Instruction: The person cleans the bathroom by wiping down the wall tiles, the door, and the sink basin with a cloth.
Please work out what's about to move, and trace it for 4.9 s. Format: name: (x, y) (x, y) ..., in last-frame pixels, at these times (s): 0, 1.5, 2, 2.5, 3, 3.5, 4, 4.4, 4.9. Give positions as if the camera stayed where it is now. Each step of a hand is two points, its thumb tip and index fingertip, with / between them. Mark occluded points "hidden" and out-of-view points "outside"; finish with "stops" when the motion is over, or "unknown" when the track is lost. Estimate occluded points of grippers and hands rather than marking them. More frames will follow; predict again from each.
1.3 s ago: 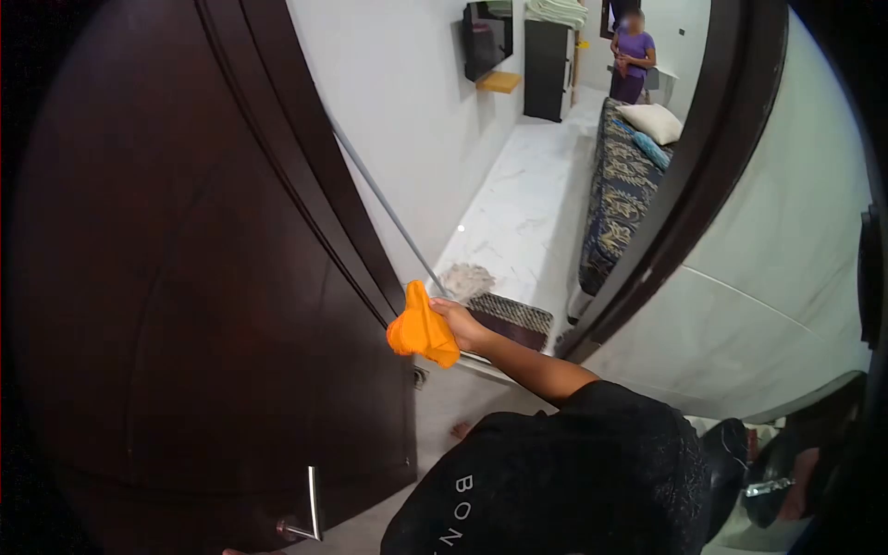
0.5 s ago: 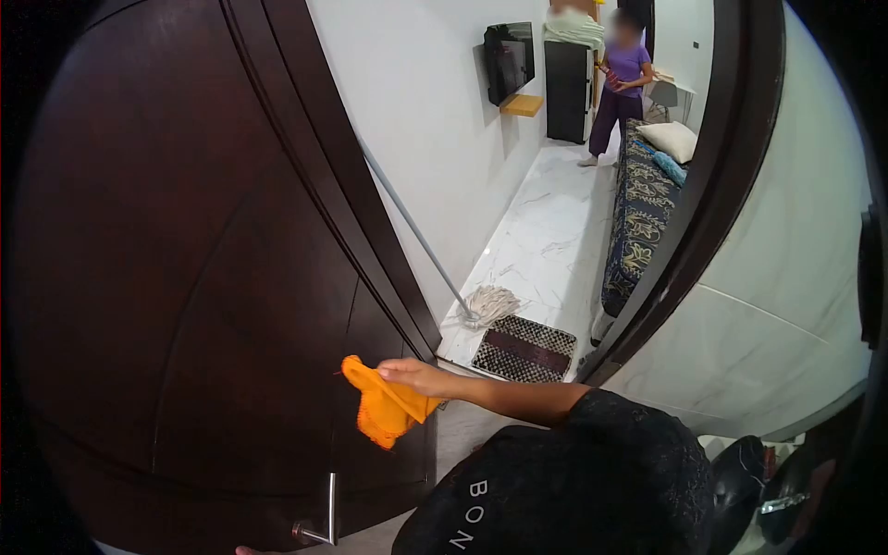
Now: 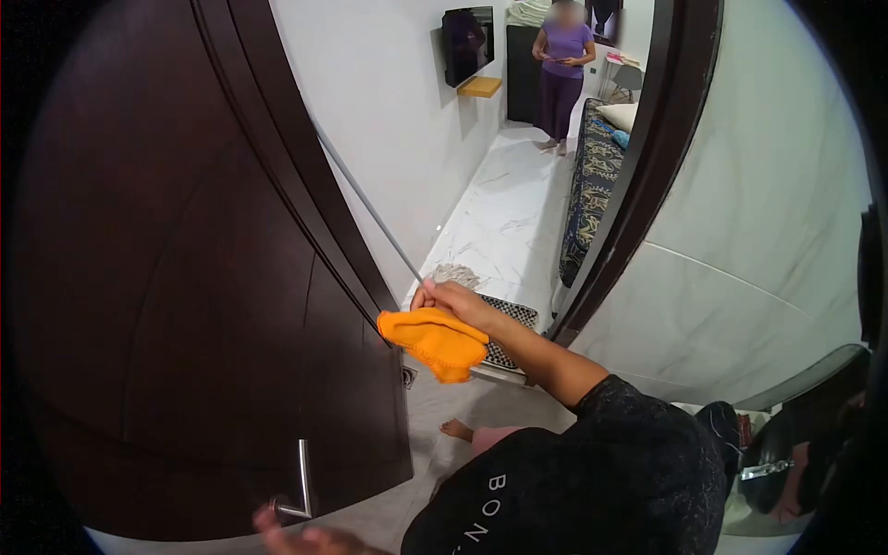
orange cleaning cloth: (437, 341) (661, 397) (795, 277) (755, 213) (793, 163) (782, 85) (759, 60) (792, 85) (810, 93)
left hand: (315, 521)/(272, 514) (657, 389)/(651, 381) (746, 287)/(747, 279) (699, 226)/(701, 223) (667, 250)/(670, 233) (567, 348)/(573, 343) (574, 366)/(580, 363) (638, 317)/(642, 305) (806, 103)/(793, 55)
right hand: (425, 284)/(415, 315) (706, 348)/(696, 344) (843, 303)/(858, 277) (774, 179)/(804, 152) (788, 122)/(802, 85) unknown

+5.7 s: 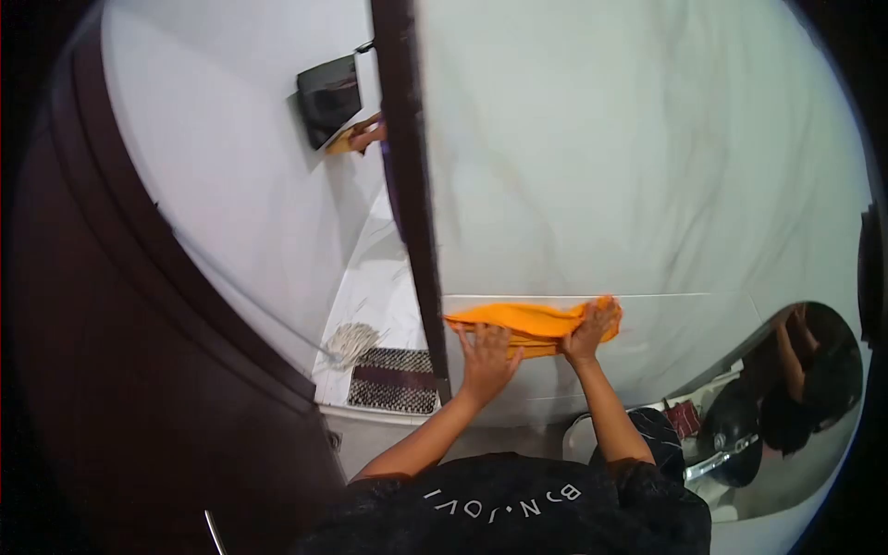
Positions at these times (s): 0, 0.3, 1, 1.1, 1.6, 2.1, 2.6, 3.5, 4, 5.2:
orange cleaning cloth: (534, 323) (548, 248) (521, 357) (530, 339) (484, 338) (501, 341) (501, 353) (519, 415) (731, 240) (821, 175)
left hand: (522, 349)/(511, 323) (551, 255)/(519, 213) (498, 364)/(494, 352) (498, 371)/(500, 350) (458, 419)/(454, 396) (441, 440)/(446, 425) (447, 448)/(455, 434) (520, 409)/(521, 404) (522, 336)/(518, 315) (519, 311)/(515, 286)
right hand: (572, 322)/(595, 299) (577, 248)/(616, 214) (539, 348)/(550, 326) (546, 323)/(575, 298) (474, 324)/(468, 300) (494, 328)/(529, 296) (511, 345)/(532, 309) (523, 410)/(526, 393) (761, 264)/(743, 229) (813, 138)/(822, 134)

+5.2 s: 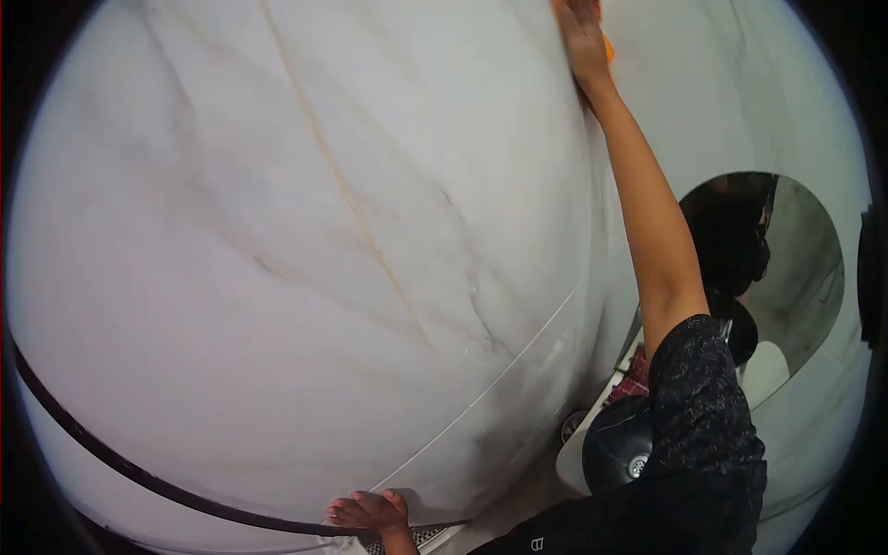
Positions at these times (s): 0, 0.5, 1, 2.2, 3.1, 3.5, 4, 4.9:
orange cleaning cloth: (605, 46) (558, 352) (311, 422) (413, 444) (405, 479) (449, 443) (416, 434) outside
left hand: (382, 492)/(351, 490) (386, 492)/(350, 496) outside outside outside outside outside outside
right hand: (563, 13)/outside (547, 342)/(557, 333) (300, 441)/(291, 398) (401, 461)/(402, 433) (400, 491)/(385, 471) (441, 462)/(428, 440) (402, 449)/(385, 435) outside

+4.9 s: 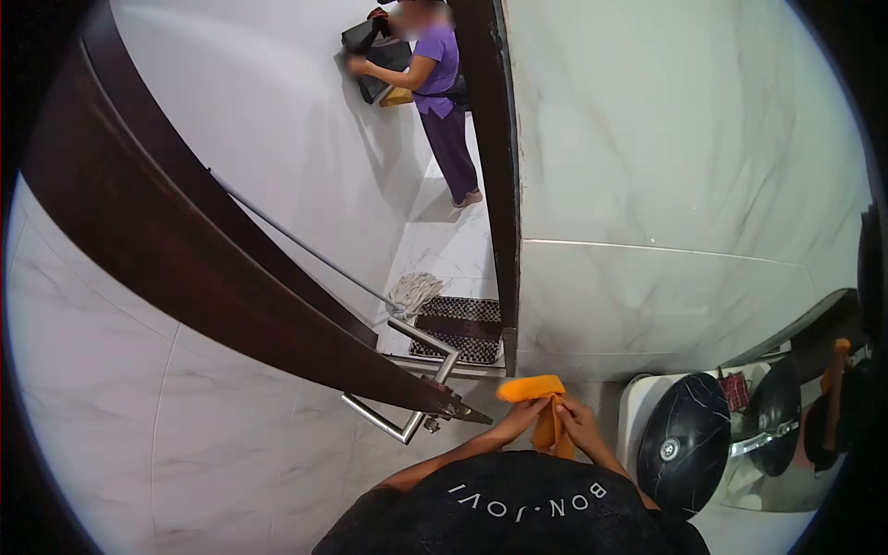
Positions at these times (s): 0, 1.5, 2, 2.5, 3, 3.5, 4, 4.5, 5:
orange cleaning cloth: (541, 402) (627, 65) (673, 245) (530, 389) (534, 385) (551, 334) (642, 66) (608, 298) (560, 259)
left hand: (547, 398)/(551, 391) (536, 389)/(541, 382) (553, 398)/(560, 390) (526, 389)/(524, 371) (523, 391)/(529, 382) (511, 373)/(524, 360) (512, 373)/(525, 363) (508, 394)/(520, 386) (511, 419)/(522, 415)
right hand: (560, 407)/(555, 401) (591, 56)/(640, 16) (644, 255)/(702, 226) (527, 384)/(539, 384) (497, 517)/(448, 480) (568, 348)/(548, 321) (613, 55)/(630, 3) (596, 296)/(576, 287) (544, 253)/(523, 232)

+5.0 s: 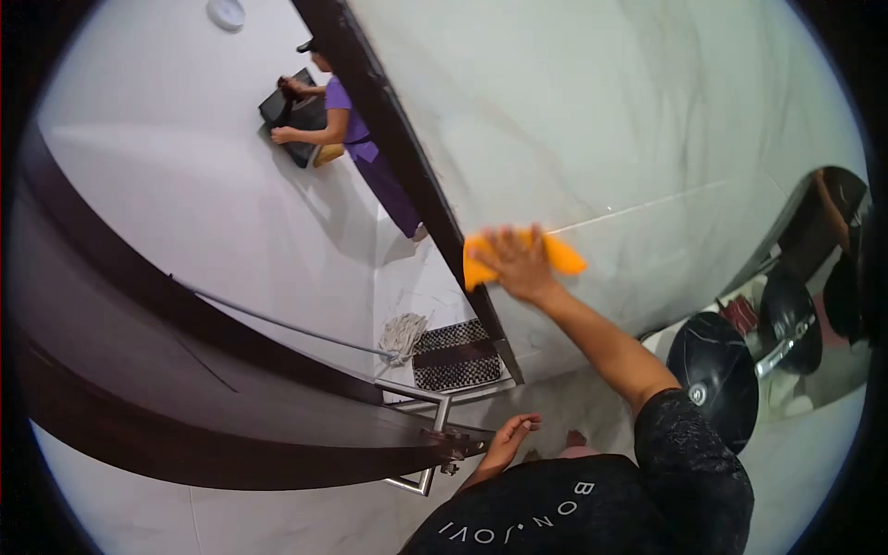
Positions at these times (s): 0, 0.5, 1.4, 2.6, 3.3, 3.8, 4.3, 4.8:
orange cleaning cloth: (516, 258) (561, 424) (538, 425) (602, 164) (597, 281) (604, 277) (577, 57) outside
left hand: (527, 423)/(537, 415) (543, 424)/(536, 400) (534, 416)/(532, 396) (598, 199)/(596, 177) (589, 276)/(568, 250) (552, 290)/(548, 276) (569, 81)/(522, 47) outside
right hand: (499, 258)/(471, 246) (570, 406)/(559, 412) (535, 429)/(535, 405) (586, 173)/(578, 138) (609, 239)/(591, 226) (633, 254)/(626, 247) (634, 62)/(625, 25) outside

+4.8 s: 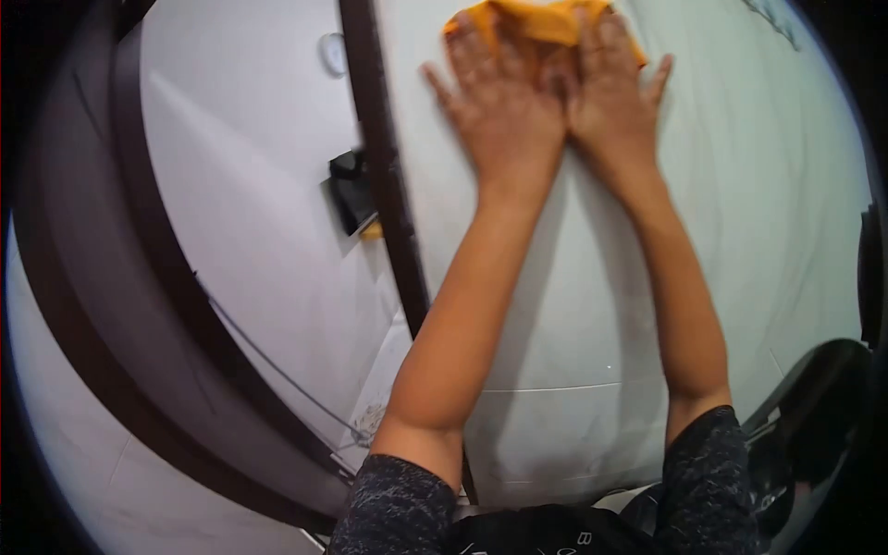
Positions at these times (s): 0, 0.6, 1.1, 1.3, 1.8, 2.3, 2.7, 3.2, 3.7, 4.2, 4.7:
orange cleaning cloth: (541, 31) outside (645, 15) (670, 102) (672, 293) (563, 408) (470, 362) (593, 401) (546, 394) (486, 342) (534, 506)
left hand: (549, 73)/(492, 23) outside (656, 22)/outside (683, 65)/(654, 1) (651, 328)/(660, 285) (544, 447)/(546, 418) (502, 549)/(510, 533) outside/(484, 542) outside outside/(478, 553) outside
right hand: (560, 67)/(582, 15) outside (669, 19)/outside (691, 57)/(721, 27) (662, 312)/(700, 283) (543, 424)/(578, 394) (452, 379)/(470, 347) (581, 410)/(598, 388) (536, 407)/(567, 372) (471, 362)/(475, 329) (540, 498)/(543, 491)

